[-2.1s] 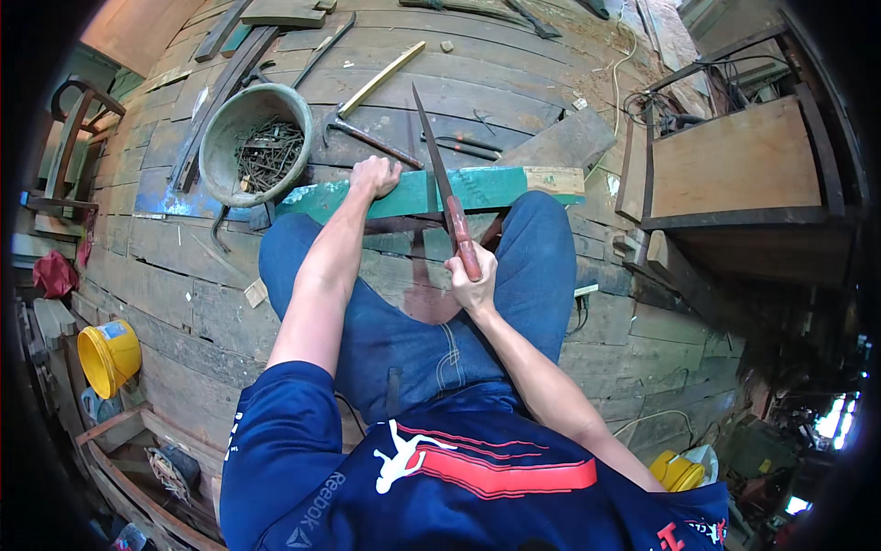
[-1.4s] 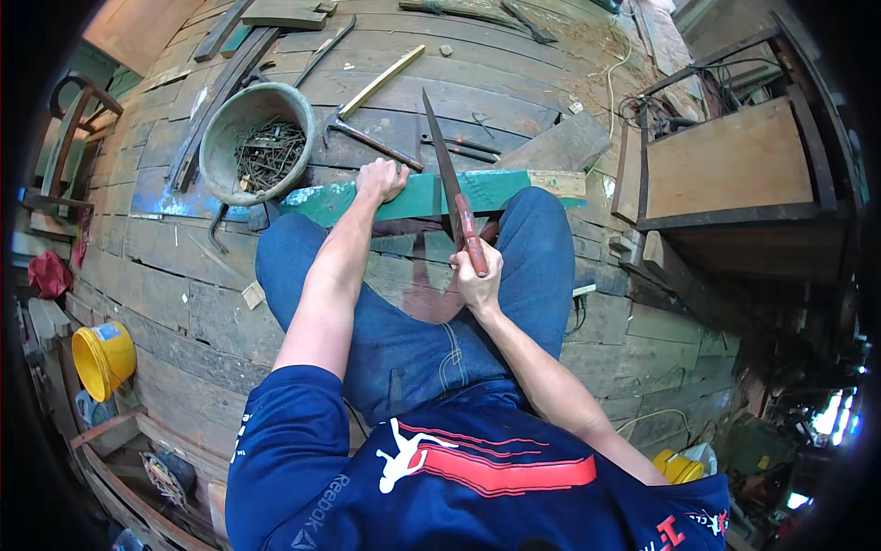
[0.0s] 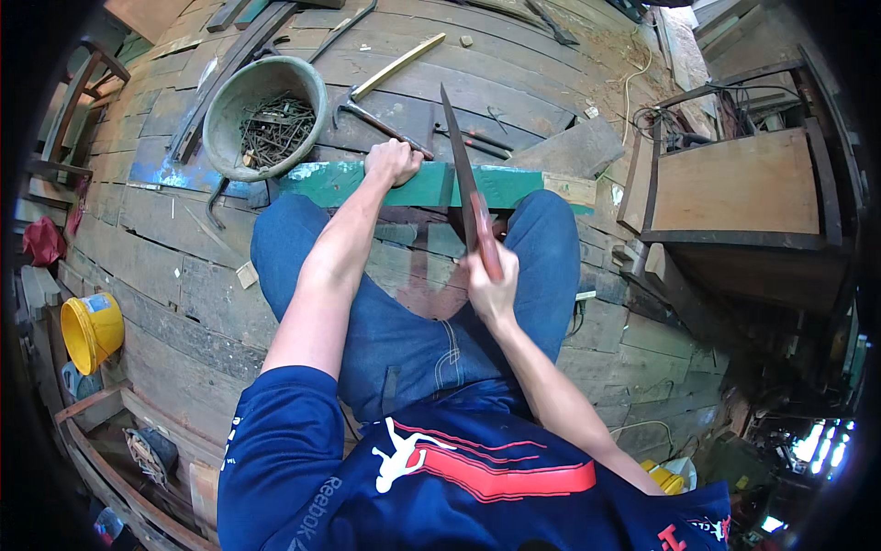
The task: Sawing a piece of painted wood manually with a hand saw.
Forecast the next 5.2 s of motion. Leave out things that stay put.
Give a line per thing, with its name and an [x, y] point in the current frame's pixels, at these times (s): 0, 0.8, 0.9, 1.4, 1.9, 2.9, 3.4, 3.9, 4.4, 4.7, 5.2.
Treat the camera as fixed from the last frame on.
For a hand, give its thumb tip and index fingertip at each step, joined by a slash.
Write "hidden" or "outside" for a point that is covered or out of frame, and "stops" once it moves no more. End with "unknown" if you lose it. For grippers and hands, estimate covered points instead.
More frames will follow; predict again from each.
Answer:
hand saw with reddish wooden handle: [468, 190] [468, 199] [475, 178] [471, 160] [470, 198] [470, 154] [473, 185] [462, 160] [472, 164] [464, 169] [468, 179]
right hand: [470, 244]/[472, 247] [471, 246]/[470, 243] [476, 240]/[475, 241] [476, 221]/[475, 227] [472, 264]/[474, 267] [473, 213]/[474, 218] [476, 245]/[480, 249] [466, 211]/[470, 218] [478, 217]/[475, 223] [473, 223]/[471, 230] [469, 237]/[470, 243]

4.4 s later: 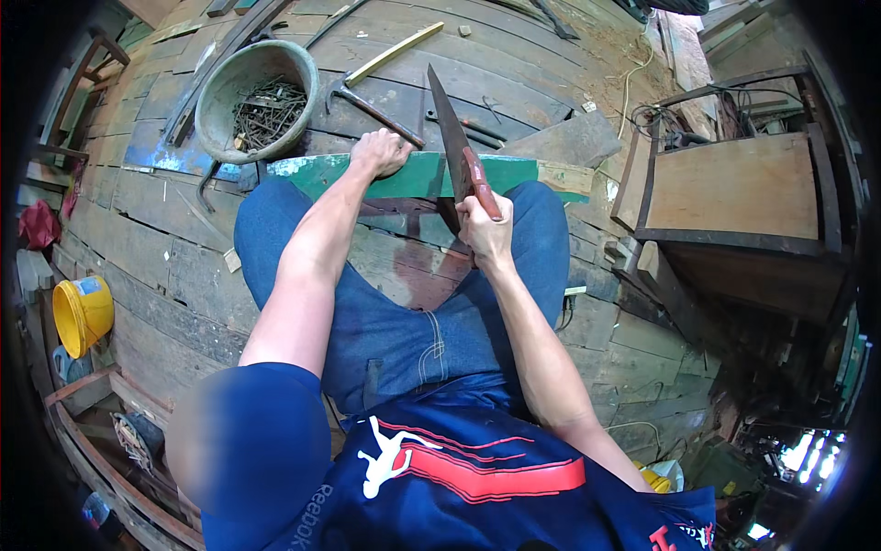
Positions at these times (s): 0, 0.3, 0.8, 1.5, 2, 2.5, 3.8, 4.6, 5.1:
hand saw with reddish wooden handle: [458, 150] [451, 155] [454, 165] [449, 168] [455, 187] [455, 192] [462, 199] [460, 212] [469, 214]
right hand: [463, 204]/[461, 210] [458, 210]/[456, 217] [453, 224]/[454, 230] [442, 241]/[447, 246] [436, 258]/[447, 268] [451, 273]/[457, 278] [454, 276]/[457, 276] [454, 295]/[459, 296] [466, 295]/[468, 299]

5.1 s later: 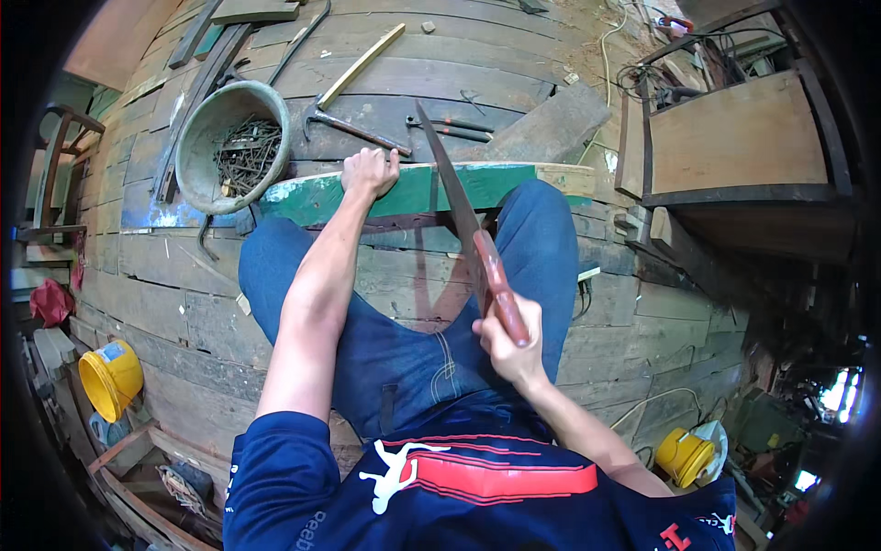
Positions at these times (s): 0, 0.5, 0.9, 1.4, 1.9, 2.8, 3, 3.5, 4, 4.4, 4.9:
hand saw with reddish wooden handle: [467, 223] [465, 201] [467, 217] [464, 179] [451, 157] [456, 156] [464, 217] [471, 205] [466, 199] [460, 203] [465, 209]
left hand: [396, 153]/[378, 166] [403, 151]/[382, 165] [399, 150]/[379, 165] [405, 151]/[384, 166] [405, 151]/[386, 165] [403, 150]/[385, 163] [399, 151]/[381, 166] [404, 156]/[384, 169] [417, 153]/[386, 168] [414, 161]/[390, 173] [418, 169]/[392, 171]
right hand: [477, 307]/[480, 310] [478, 277]/[481, 278] [483, 299]/[484, 299] [476, 250]/[476, 255] [452, 227]/[462, 232] [458, 220]/[466, 225] [478, 294]/[481, 292] [485, 289]/[495, 291] [476, 280]/[492, 289] [474, 285]/[488, 292] [481, 288]/[493, 297]

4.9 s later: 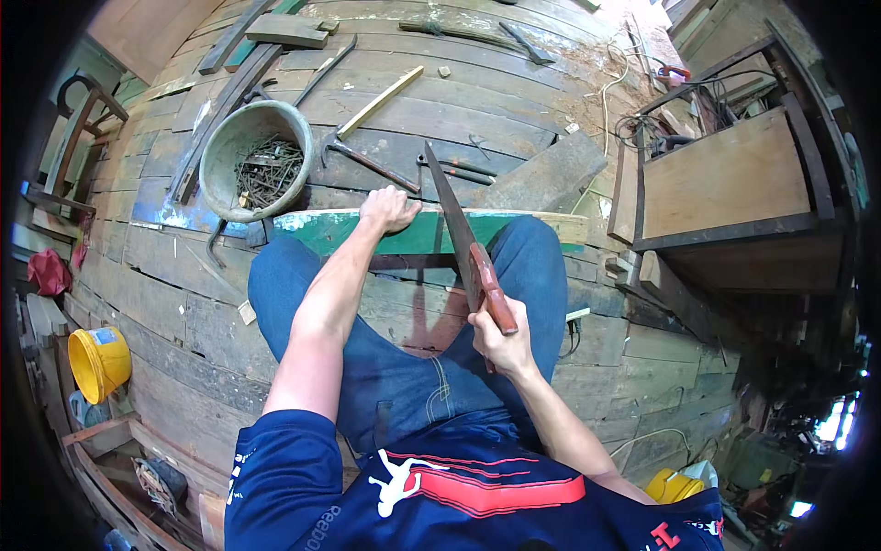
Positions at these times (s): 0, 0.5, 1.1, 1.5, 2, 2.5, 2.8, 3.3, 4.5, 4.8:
hand saw with reddish wooden handle: [463, 241] [462, 249] [459, 197] [457, 194] [459, 223] [460, 245] [454, 209] [462, 222] stops
right hand: [473, 314]/[484, 323] [463, 326]/[474, 334] [454, 262]/[462, 273] [457, 259]/[464, 267] [460, 300]/[467, 308] [474, 323]/[476, 326] [455, 259]/[460, 267] [473, 287]/[474, 298] stops

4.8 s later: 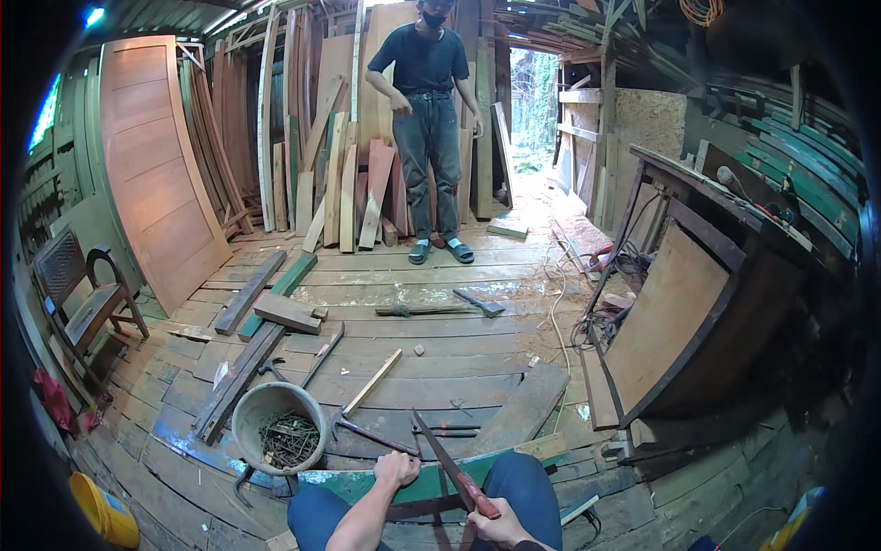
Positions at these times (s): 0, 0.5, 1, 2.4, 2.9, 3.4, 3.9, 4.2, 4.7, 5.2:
right hand: [470, 510]/[473, 519] [467, 517]/[473, 521] [465, 514]/[475, 520] [467, 511]/[471, 515] [467, 511]/[470, 515] [466, 509]/[474, 514] [466, 512]/[473, 516] [467, 515]/[474, 520] [510, 536]/[514, 518] [588, 512]/[596, 506]

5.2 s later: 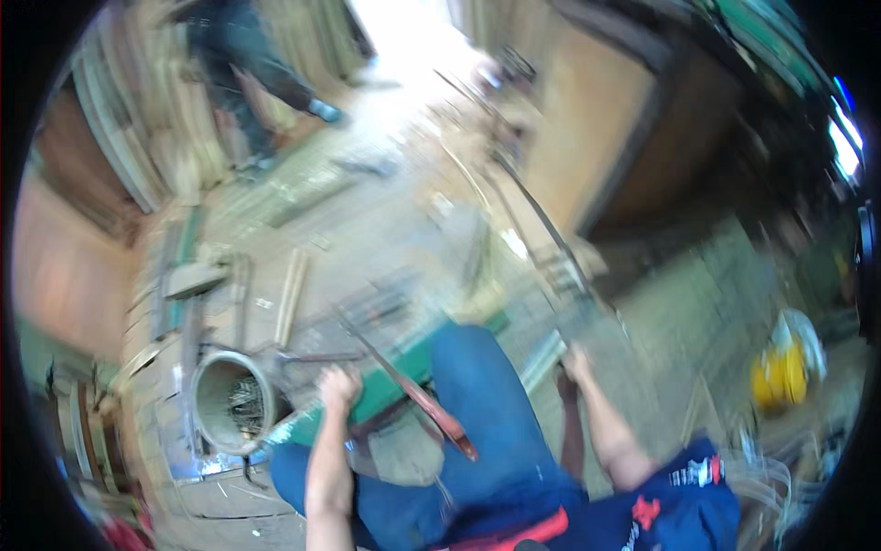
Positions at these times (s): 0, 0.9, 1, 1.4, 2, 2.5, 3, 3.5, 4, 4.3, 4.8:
green painted wooden plank: [385, 384] [391, 377] [390, 378] [392, 376] [393, 376] [387, 377] [388, 380] [390, 367] stops
right hand: [565, 354]/[571, 345] [560, 348]/[567, 349] [558, 350]/[565, 350] [557, 348]/[564, 348] [555, 338]/[562, 337] [550, 330]/[558, 330] [562, 338]/[568, 335] [547, 344]/[553, 348] [533, 339]/[544, 342] [533, 342]/[552, 338] [573, 338]/[578, 340]

